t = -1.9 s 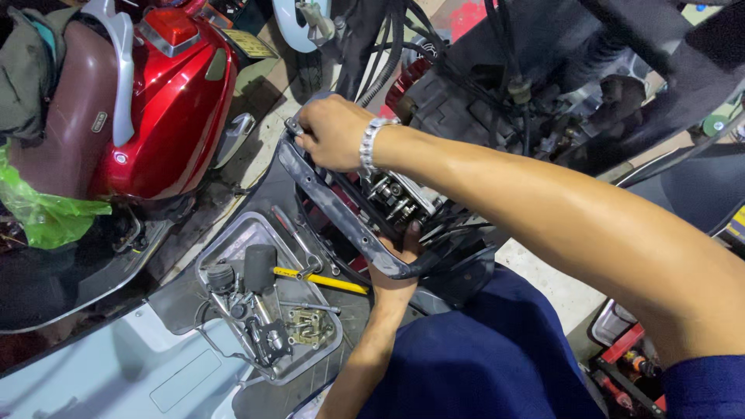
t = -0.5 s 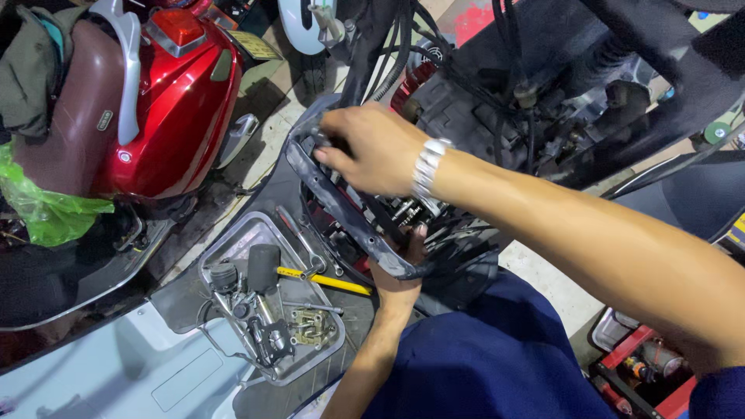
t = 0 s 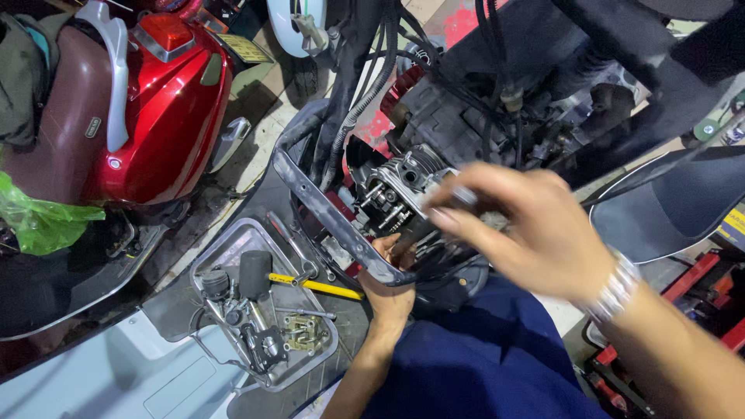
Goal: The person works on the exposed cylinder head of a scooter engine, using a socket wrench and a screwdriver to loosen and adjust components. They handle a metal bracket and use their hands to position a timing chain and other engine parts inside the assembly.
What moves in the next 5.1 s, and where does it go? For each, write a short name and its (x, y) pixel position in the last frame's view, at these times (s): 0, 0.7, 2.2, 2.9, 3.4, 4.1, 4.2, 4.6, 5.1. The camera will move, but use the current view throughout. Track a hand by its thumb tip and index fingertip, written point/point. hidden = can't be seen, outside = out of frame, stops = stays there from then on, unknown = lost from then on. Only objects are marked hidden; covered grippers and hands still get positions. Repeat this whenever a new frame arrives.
long dark-handled socket wrench: (428, 225) (353, 206) (413, 234) (348, 203) (355, 206) (385, 203) (367, 198) (350, 197) (401, 232)
right hand: (437, 221)/(434, 200) (297, 167)/(318, 154) (402, 225)/(414, 207) (289, 155)/(308, 144) (302, 163)/(314, 142) (361, 170)/(372, 155) (324, 151)/(339, 137) (291, 144)/(310, 136) (386, 216)/(394, 201)

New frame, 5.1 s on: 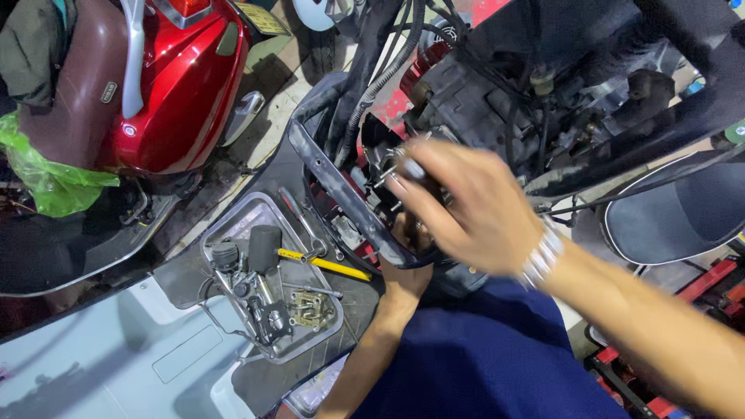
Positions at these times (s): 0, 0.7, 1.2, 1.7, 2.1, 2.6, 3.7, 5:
long dark-handled socket wrench: (413, 209) (378, 170) (368, 173) (395, 194) (439, 224) (409, 170) (251, 309) (254, 287)
left hand: (428, 224)/(420, 215) (431, 222)/(422, 224) (433, 221)/(422, 223) (435, 229)/(418, 214) (434, 227)/(427, 223) (406, 220)/(401, 222) (284, 345)/(296, 345) (389, 179)/(387, 167)
right hand: (401, 189)/(411, 174) (338, 114)/(349, 108) (313, 125)/(331, 120) (358, 162)/(378, 154) (438, 218)/(438, 206) (412, 144)/(417, 144) (429, 371)/(423, 358) (377, 266)/(417, 205)

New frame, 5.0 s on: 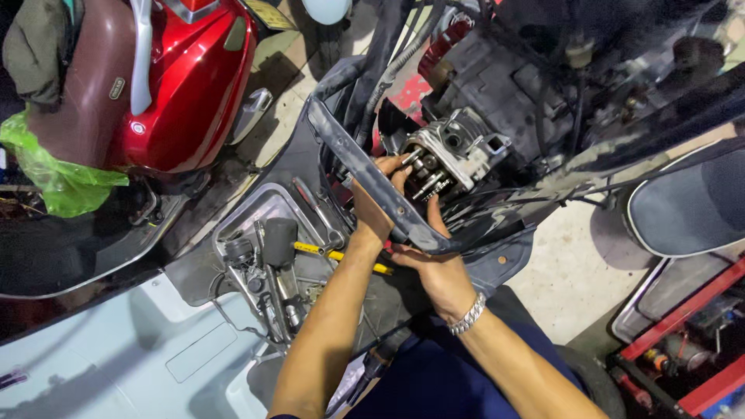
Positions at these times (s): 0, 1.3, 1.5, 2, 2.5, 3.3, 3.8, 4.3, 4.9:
brass-colored metal rocker arm bracket: (312, 303) (312, 303) (312, 303) (312, 303) (312, 303) (312, 303) (326, 308) (324, 288) (349, 280)
left hand: (407, 169)/(406, 158) (407, 170)/(403, 160) (408, 173)/(403, 163) (406, 169)/(402, 161) (412, 166)/(407, 160) (295, 324)/(285, 297) (335, 337)/(311, 292) (330, 322)/(303, 276) (319, 310)/(344, 259)
right hand: (396, 257)/(436, 196) (405, 253)/(429, 203) (406, 256)/(428, 207) (405, 252)/(428, 204) (414, 251)/(428, 198) (377, 325)/(367, 292) (375, 334)/(365, 310) (383, 320)/(373, 294) (380, 289)/(377, 266)

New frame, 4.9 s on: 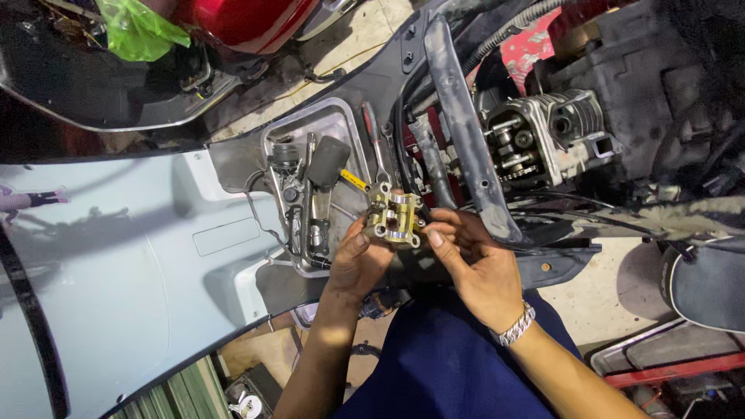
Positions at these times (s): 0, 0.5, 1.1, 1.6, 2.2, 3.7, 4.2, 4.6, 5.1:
brass-colored metal rocker arm bracket: (396, 218) (395, 217) (435, 199) (459, 167) (463, 168) (474, 167) (477, 168) stops
left hand: (364, 237)/(396, 195) (367, 240)/(397, 199) (438, 229)/(426, 175) (476, 187)/(454, 145) (478, 192)/(452, 145) (491, 195)/(461, 148) (492, 195)/(461, 149) (497, 194)/(468, 146) (497, 192)/(489, 142)
right hand: (433, 239)/(435, 214) (409, 243)/(408, 205) (441, 288)/(439, 254) (474, 261)/(483, 216) (476, 254)/(482, 216) (492, 244)/(498, 228) (485, 241)/(494, 225) (486, 239)/(495, 219) (456, 267)/(474, 209)

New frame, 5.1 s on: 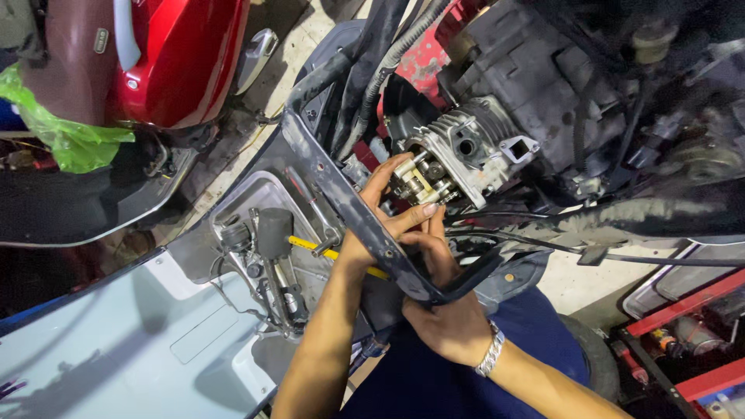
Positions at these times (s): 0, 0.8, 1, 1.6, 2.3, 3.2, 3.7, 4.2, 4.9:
left hand: (434, 208)/(412, 157) (419, 202)/(408, 181) (422, 201)/(405, 181) (430, 201)/(422, 178) (412, 198)/(401, 182) (404, 191)/(400, 187) (393, 193)/(394, 191) (429, 188)/(397, 165) (385, 197)/(386, 173)
right hand: (414, 299)/(411, 239) (414, 293)/(428, 231) (412, 293)/(428, 228) (408, 294)/(428, 225) (416, 279)/(454, 196) (432, 260)/(450, 195) (429, 266)/(447, 191) (437, 257)/(447, 193) (437, 257)/(447, 194)

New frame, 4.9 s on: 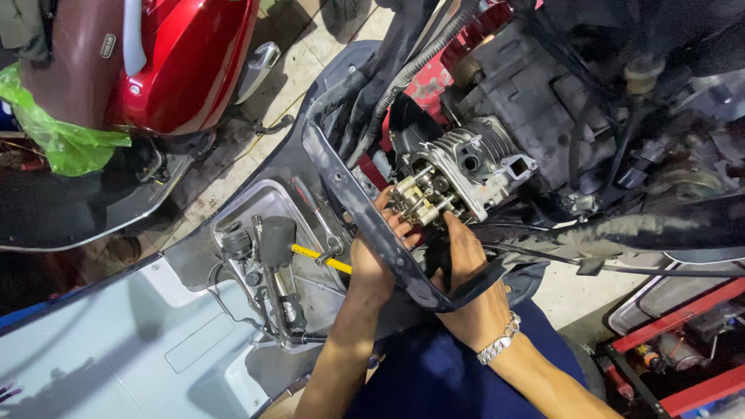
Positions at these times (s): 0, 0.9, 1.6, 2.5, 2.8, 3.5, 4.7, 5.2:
brass-colored metal rocker arm bracket: (414, 200) (411, 197) (417, 195) (423, 196) (424, 193) (424, 193) (432, 188) (434, 191)
left hand: (391, 212)/(391, 189) (424, 225)/(415, 202) (423, 208)/(406, 181) (434, 221)/(393, 184) (437, 219)/(400, 178) (440, 221)/(401, 180) (422, 191)/(410, 170) (441, 221)/(414, 163)
right hand: (442, 272)/(453, 212) (444, 271)/(454, 214) (445, 269)/(459, 211) (447, 274)/(460, 214) (447, 271)/(460, 211) (450, 267)/(467, 204) (452, 266)/(462, 208) (448, 268)/(470, 216)

